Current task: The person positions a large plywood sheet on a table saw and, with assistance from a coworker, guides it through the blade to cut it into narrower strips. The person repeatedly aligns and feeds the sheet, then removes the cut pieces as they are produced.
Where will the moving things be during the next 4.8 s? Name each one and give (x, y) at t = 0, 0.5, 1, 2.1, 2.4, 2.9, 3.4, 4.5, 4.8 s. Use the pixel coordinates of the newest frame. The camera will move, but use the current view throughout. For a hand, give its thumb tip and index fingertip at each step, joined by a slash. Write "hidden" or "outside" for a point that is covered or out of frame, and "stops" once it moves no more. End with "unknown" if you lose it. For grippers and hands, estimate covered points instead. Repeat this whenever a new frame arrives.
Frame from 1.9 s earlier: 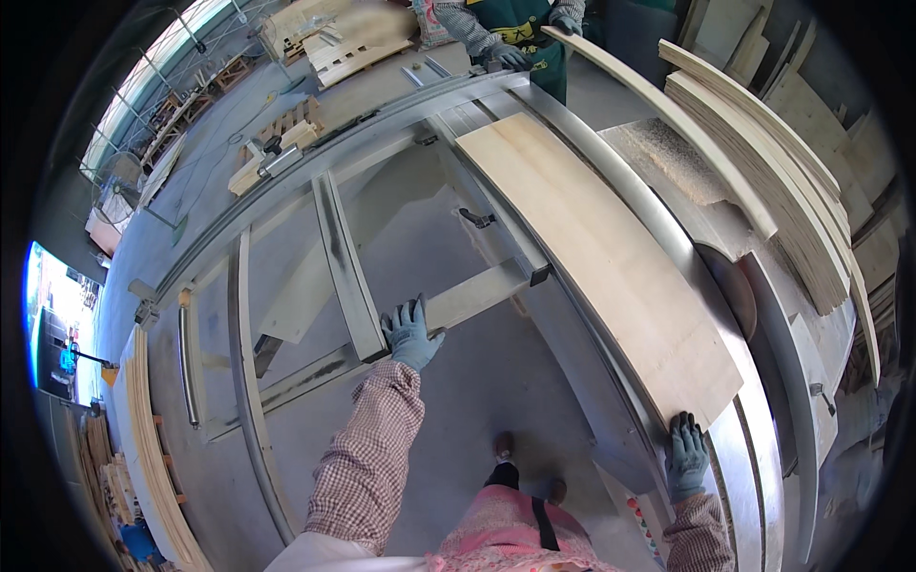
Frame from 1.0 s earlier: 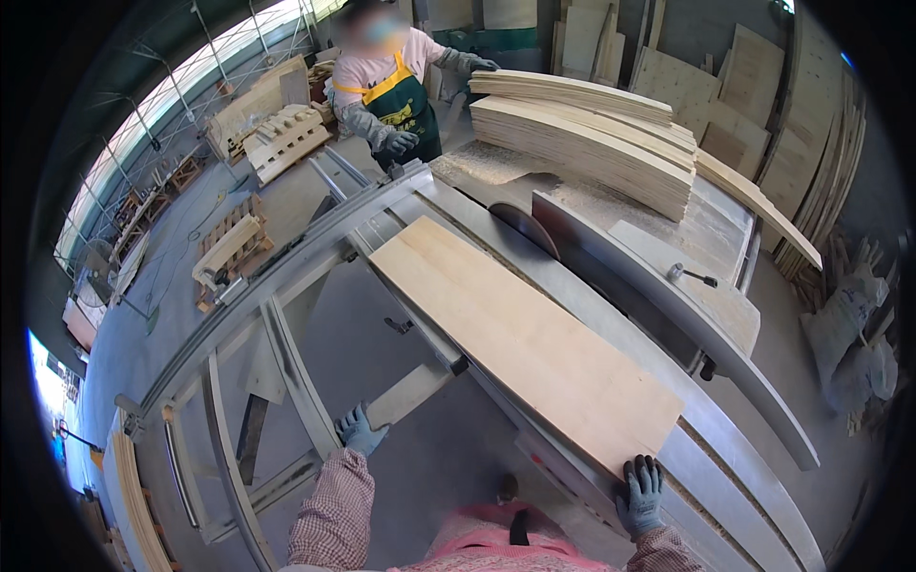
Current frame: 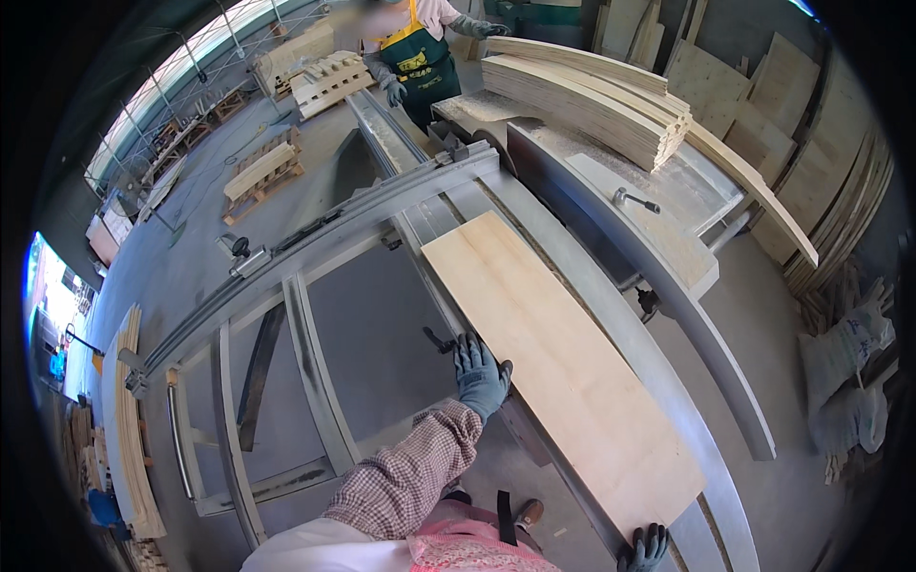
light plywood sheet: (570, 360) (614, 378) (636, 362) (592, 325) (568, 294) (543, 237) (526, 204) (479, 158) (468, 145)
metal sliding saw table with frame: (437, 322) (468, 387) (468, 387) (433, 359) (412, 318) (388, 265) (395, 235) (392, 195) (386, 184)
left hand: (509, 362)/(478, 338) (557, 368)/(527, 343) (583, 348)/(553, 325) (542, 303)/(515, 284) (521, 267)/(495, 251) (480, 284)/(462, 256) (361, 356)/(344, 319) (342, 281)/(328, 252) (340, 265)/(326, 239)
right hand: (628, 544)/(643, 525) (653, 548)/(674, 523) (670, 525)/(691, 504) (633, 485)/(641, 463) (614, 451)/(623, 426) (593, 385)/(596, 356) (584, 320)/(584, 299) (512, 226)/(514, 215) (492, 208)/(496, 197)

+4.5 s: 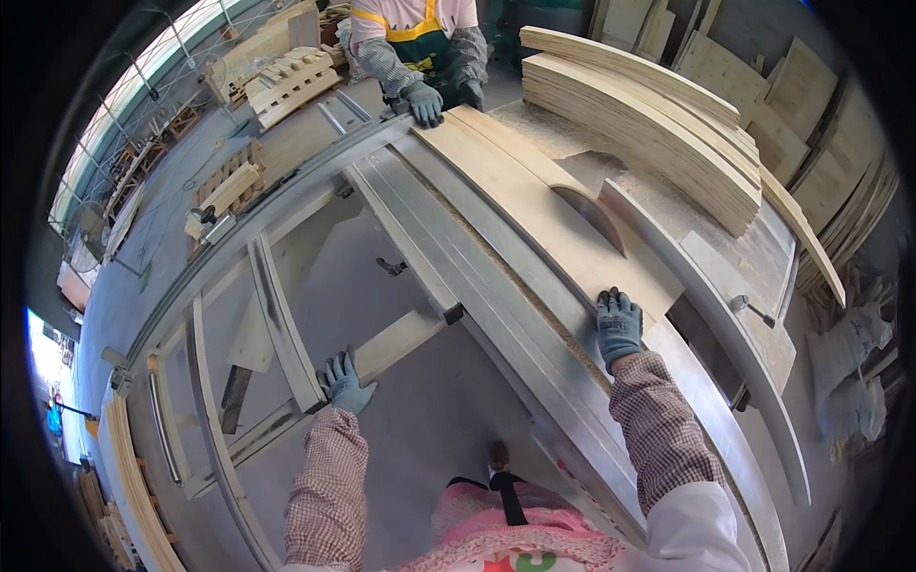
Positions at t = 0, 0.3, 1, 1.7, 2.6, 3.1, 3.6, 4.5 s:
light plywood sheet: (551, 207) (529, 184) (494, 167) (529, 272) (627, 425) (659, 509) (685, 543) outside
metal sliding saw table with frame: (412, 246) (395, 224) (377, 203) (372, 226) (464, 355) (532, 495) (494, 565) (494, 565)
left hand: (377, 388)/(345, 349) (362, 358)/(332, 322) (329, 317)/(308, 281) (338, 368)/(314, 325) (435, 508)/(405, 486) (626, 509)/(602, 492) (655, 520)/(637, 502) (634, 571)/(615, 563)
right hand: (605, 314)/(604, 295) (575, 284)/(576, 265) (544, 275)/(542, 250) (634, 468)/(651, 438) (678, 564)/(696, 549) outside outside outside

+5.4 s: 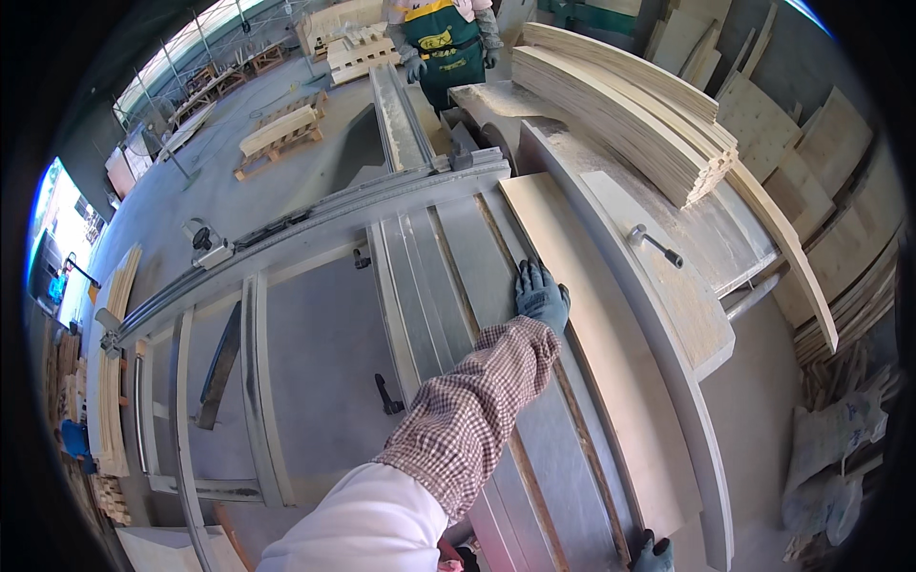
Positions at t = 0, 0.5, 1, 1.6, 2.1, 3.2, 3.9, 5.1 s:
light plywood sheet: (613, 336) (576, 246) (559, 214) (555, 211) (555, 203) (539, 180) (538, 178) (514, 168)
metal sliding saw table with frame: (404, 343) (398, 268) (401, 234) (401, 229) (393, 220) (401, 222) hidden (385, 207)
left hand: (563, 289)/(539, 265) (528, 208)/(507, 193) (515, 185)/(500, 177) (527, 201)/(509, 189) (516, 191)/(500, 180) (334, 299)/(317, 260) unknown
right hand: (649, 540)/(650, 550) (636, 446)/(640, 455) (620, 374)/(626, 389) (618, 365)/(627, 380) (610, 353)/(618, 358) (596, 301)/(609, 315) (602, 280)/(616, 294) (566, 253)/(578, 270)

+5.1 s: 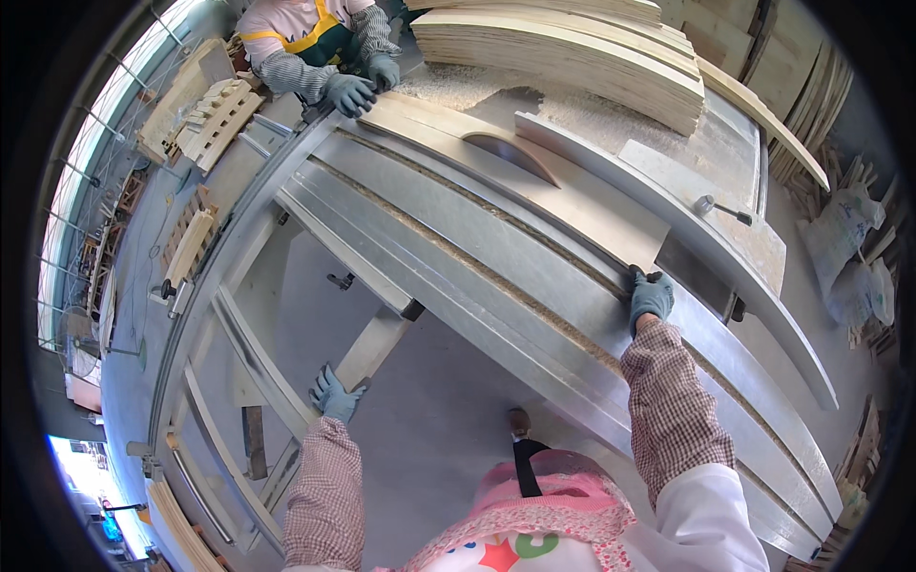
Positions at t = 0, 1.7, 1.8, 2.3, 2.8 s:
light plywood sheet: (518, 172) (491, 152) (489, 150) (476, 139) (442, 117)
metal sliding saw table with frame: (353, 257) (332, 240) (329, 237) (320, 228) (313, 215)
left hand: (369, 387)/(324, 364) (343, 364)/(306, 342) (340, 361)/(303, 339) (330, 347)/(294, 327) (319, 335)/(284, 313)
right hand: (632, 270)/(646, 281) (603, 246)/(616, 258) (597, 241)/(613, 253) (581, 225)/(598, 239) (564, 224)/(572, 231)

